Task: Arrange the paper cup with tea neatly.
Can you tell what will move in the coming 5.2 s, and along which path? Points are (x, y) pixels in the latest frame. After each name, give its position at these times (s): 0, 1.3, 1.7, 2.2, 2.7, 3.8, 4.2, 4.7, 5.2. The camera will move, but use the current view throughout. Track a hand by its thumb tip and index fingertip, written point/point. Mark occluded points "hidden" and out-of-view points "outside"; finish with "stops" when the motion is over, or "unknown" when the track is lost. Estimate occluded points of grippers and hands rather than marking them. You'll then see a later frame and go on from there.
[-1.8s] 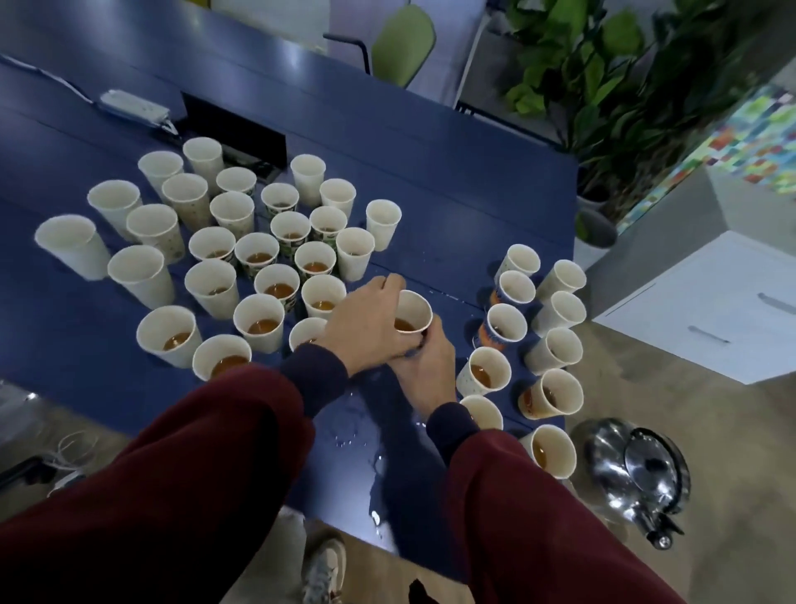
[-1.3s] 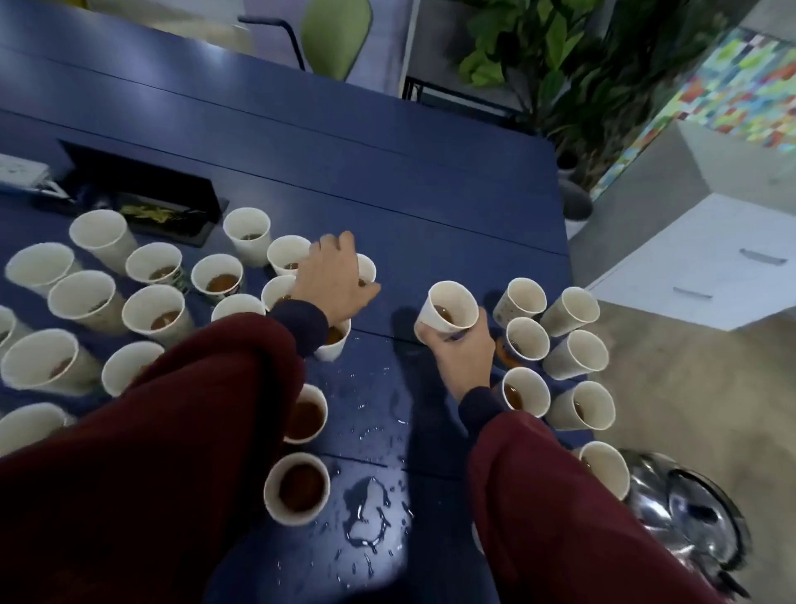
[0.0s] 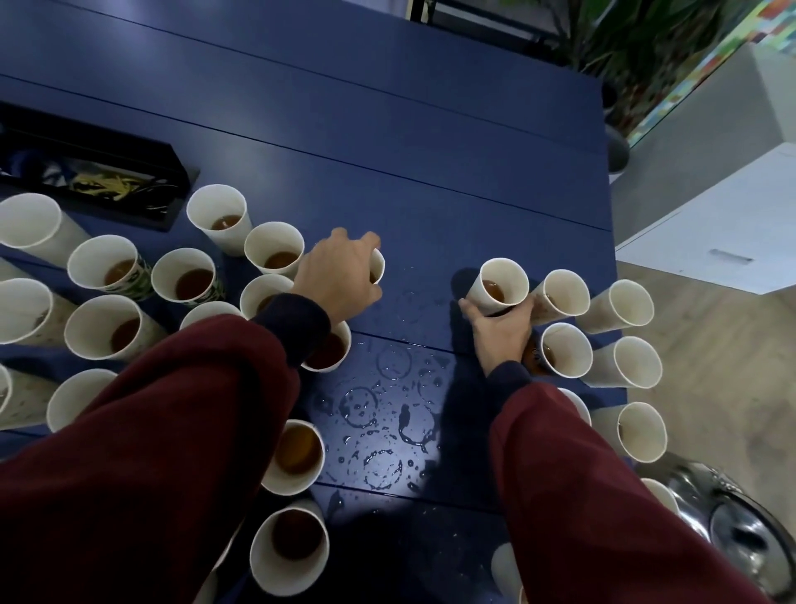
white paper cup with tea: (372, 265) (492, 343) stops
white paper cup with tea: (327, 346) (335, 347) (328, 341) (352, 336) (396, 365) (483, 404) stops
white paper cup with tea: (294, 456) (294, 456) (294, 456) (294, 456) (294, 456) (306, 448) (312, 440) (358, 432) (421, 576)
left hand: (375, 280)/(369, 251) (365, 349)/(337, 309) (339, 348)/(332, 315) (362, 351)/(347, 309) (410, 391)/(395, 343) (350, 456)/(297, 398) (322, 461)/(300, 415) (372, 452)/(350, 396) outside/(420, 547)
right hand: (461, 301)/(505, 293) (459, 352)/(493, 342) (460, 349)/(499, 338) (452, 355)/(494, 340) (395, 427)/(421, 382) (447, 419)/(485, 405) (457, 423)/(503, 404) (434, 456)/(469, 446) (381, 568)/(416, 530)

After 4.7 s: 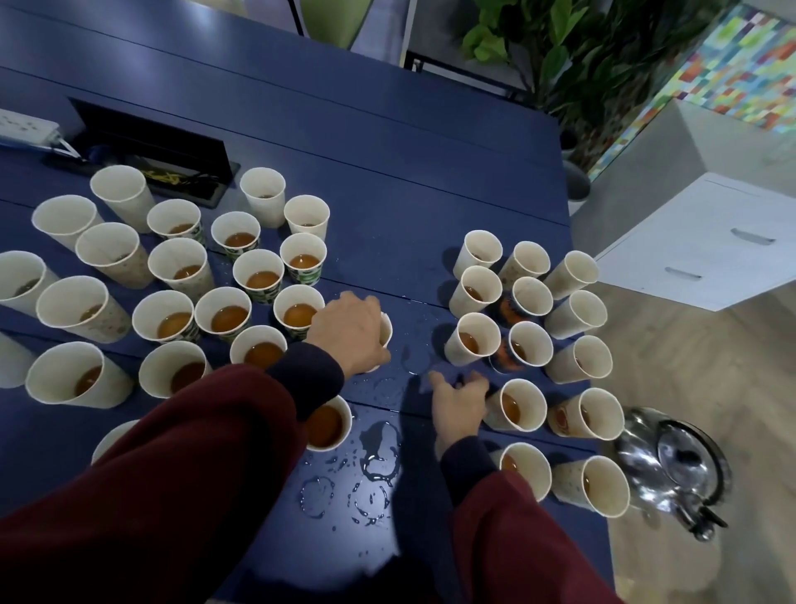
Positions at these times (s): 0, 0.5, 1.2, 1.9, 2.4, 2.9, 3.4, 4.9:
white paper cup with tea: (377, 333) (426, 418) (462, 399) (467, 404) stops
white paper cup with tea: (325, 423) (325, 423) (338, 428) (342, 441) (381, 498) (452, 478) (455, 474) hidden
white paper cup with tea: (248, 393) (248, 393) (248, 393) (248, 393) (248, 393) (264, 393) (273, 394) (412, 253)
left hand: (387, 351)/(369, 313) (446, 462)/(426, 402) (354, 440)/(339, 393) (352, 453)/(344, 407) (402, 513)/(386, 437) (278, 429)/(248, 392) (284, 428)/(258, 388) (330, 216)/(304, 179)
right hand: (432, 375)/(460, 370) (394, 440)/(420, 411) (433, 412)/(463, 404) (409, 456)/(438, 443) (354, 503)/(385, 475) (425, 474)/(457, 467) (430, 500)/(461, 480) (387, 259)/(414, 249)

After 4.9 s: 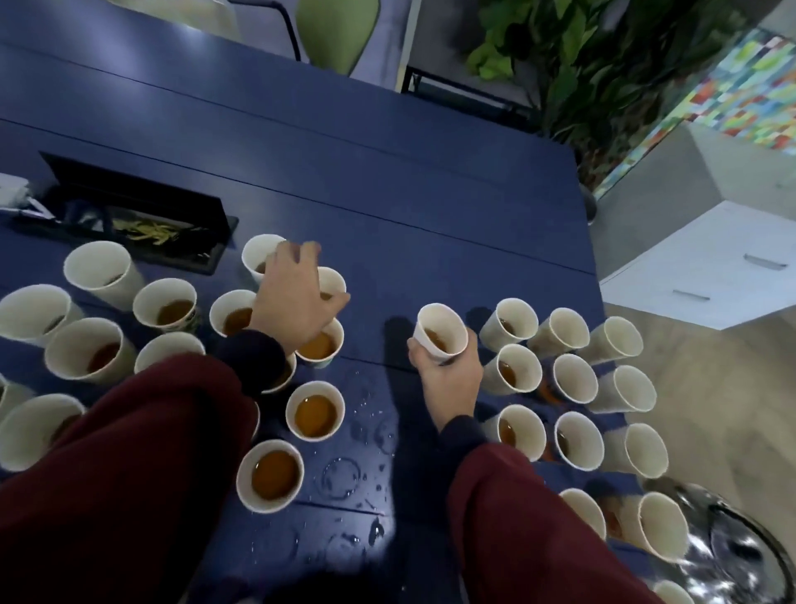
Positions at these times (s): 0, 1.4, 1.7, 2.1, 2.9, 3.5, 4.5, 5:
white paper cup with tea: (440, 333) (454, 308) stops
white paper cup with tea: (327, 286) (374, 320) (401, 361) (442, 361) stops
green patterned paper cup with tea: (320, 341) (320, 341) (320, 341) (320, 341) (345, 343) (375, 359) (441, 414) (444, 422)
left hand: (348, 296)/(317, 253) (383, 334)/(381, 293) (415, 373)/(418, 330) (374, 354)/(351, 313) (356, 361)/(341, 321) (384, 381)/(378, 334) (422, 358)/(414, 341) (423, 357)/(433, 356)
right hand: (413, 341)/(443, 329) (370, 381)/(404, 340) (363, 376)/(385, 347) (411, 373)/(441, 363) (415, 363)/(449, 352) (399, 408)/(442, 386) (410, 426)/(444, 413) (414, 434)/(446, 424)

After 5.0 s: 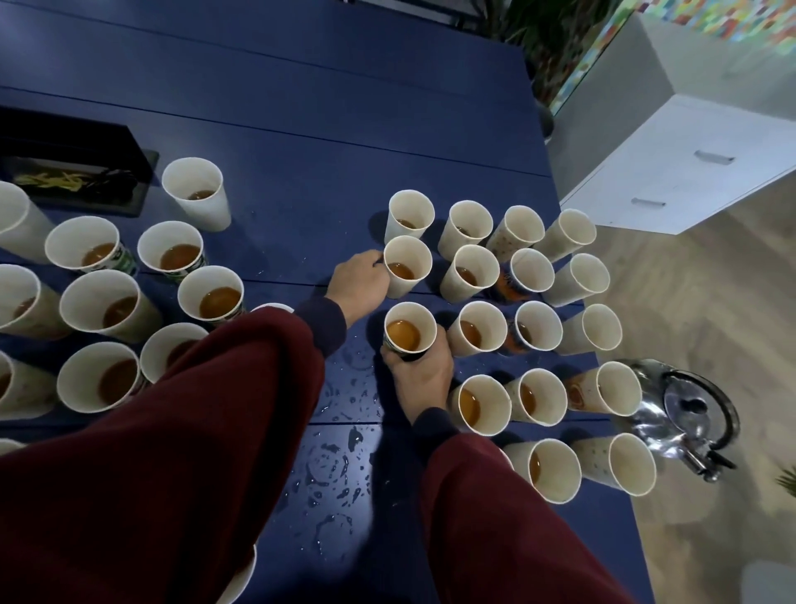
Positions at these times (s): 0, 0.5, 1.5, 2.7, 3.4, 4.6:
green patterned paper cup with tea: (272, 310) (272, 310) (334, 372) (406, 403) stops
green patterned paper cup with tea: (213, 295) (213, 295) (213, 295) (227, 287) (253, 284) (404, 471)
green patterned paper cup with tea: (233, 396) (233, 396) (233, 396) (233, 396) (233, 396) (240, 418)
left hand: (377, 265)/(390, 267) (369, 285)/(376, 269) (349, 395)/(348, 345) (235, 313)/(215, 277) (268, 310)/(239, 257) (267, 441)/(223, 381)
right hand: (381, 346)/(412, 332) (391, 354)/(427, 325) (301, 394)/(332, 356) (377, 408)/(428, 386) (384, 443)/(415, 429) (368, 502)/(407, 470)

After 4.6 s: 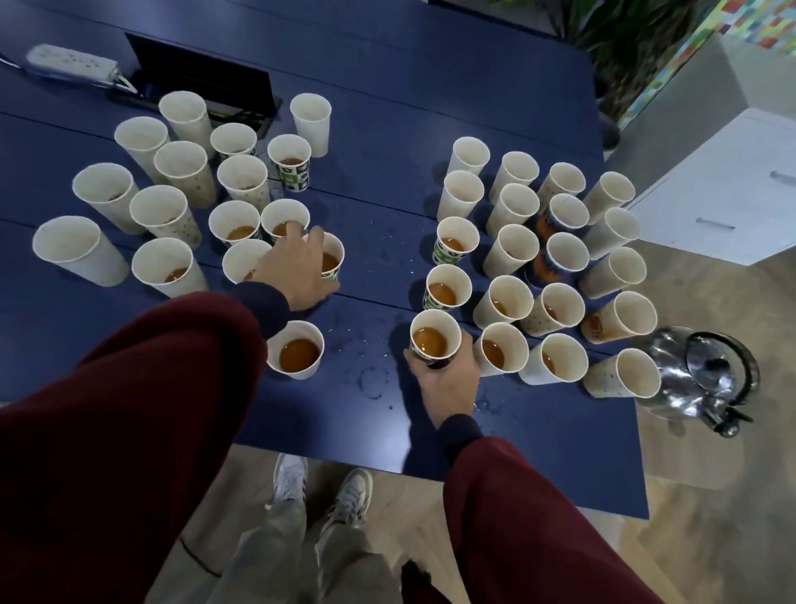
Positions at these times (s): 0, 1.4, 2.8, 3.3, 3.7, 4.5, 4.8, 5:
green patterned paper cup with tea: (326, 255) (362, 266) (420, 142) stops
white paper cup with tea: (312, 122) (312, 122) (319, 116) (336, 111) (379, 131) (411, 180) stops
green patterned paper cup with tea: (290, 162) (290, 162) (290, 162) (290, 162) (290, 162) (300, 155) (302, 153) (311, 146)
left hand: (339, 284)/(316, 235) (371, 286)/(375, 237) (328, 124)/(307, 91) (342, 118)/(328, 96) (382, 145)/(379, 124) (315, 168)/(294, 139) (312, 168)/(294, 145) (321, 162)/(305, 138)
right hand: (405, 351)/(438, 335) (370, 317)/(406, 287) (400, 154)/(427, 153) (392, 168)/(423, 170) (356, 182)/(378, 153) (391, 193)/(412, 190) (387, 196)/(412, 192) (388, 202)/(414, 196)

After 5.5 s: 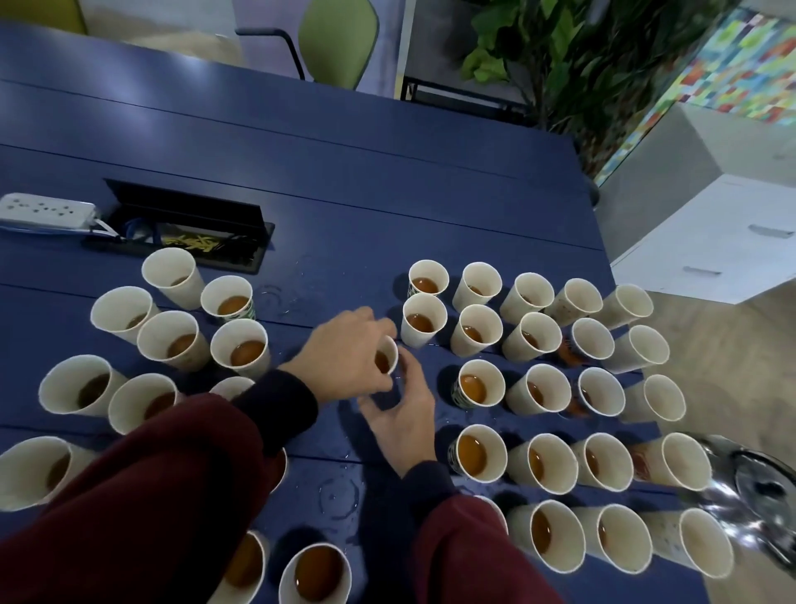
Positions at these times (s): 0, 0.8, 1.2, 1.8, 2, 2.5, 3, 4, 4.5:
green patterned paper cup with tea: (383, 356) (422, 381) stops
green patterned paper cup with tea: (277, 469) (301, 394) (308, 395) (363, 439) (364, 462) (408, 456) (414, 456) (415, 478) (415, 478)
green patterned paper cup with tea: (253, 405) (253, 405) (253, 405) (253, 405) (253, 405) (263, 429) (274, 452) (383, 520) (405, 525)
left hand: (389, 380)/(389, 345) (312, 411)/(304, 367) (316, 417)/(311, 369) (376, 468)/(377, 415) (382, 499)/(386, 415) (298, 487)/(283, 435) (282, 481)/(271, 439) (415, 577)/(389, 497) (318, 549)/(331, 514)
right hand: (360, 392)/(391, 351) (394, 390)/(426, 381) (392, 396)/(424, 382) (328, 477)/(373, 422) (339, 482)/(378, 442) (379, 464)/(415, 449) (386, 466)/(422, 450) (345, 563)/(373, 512) (375, 557)/(409, 521)

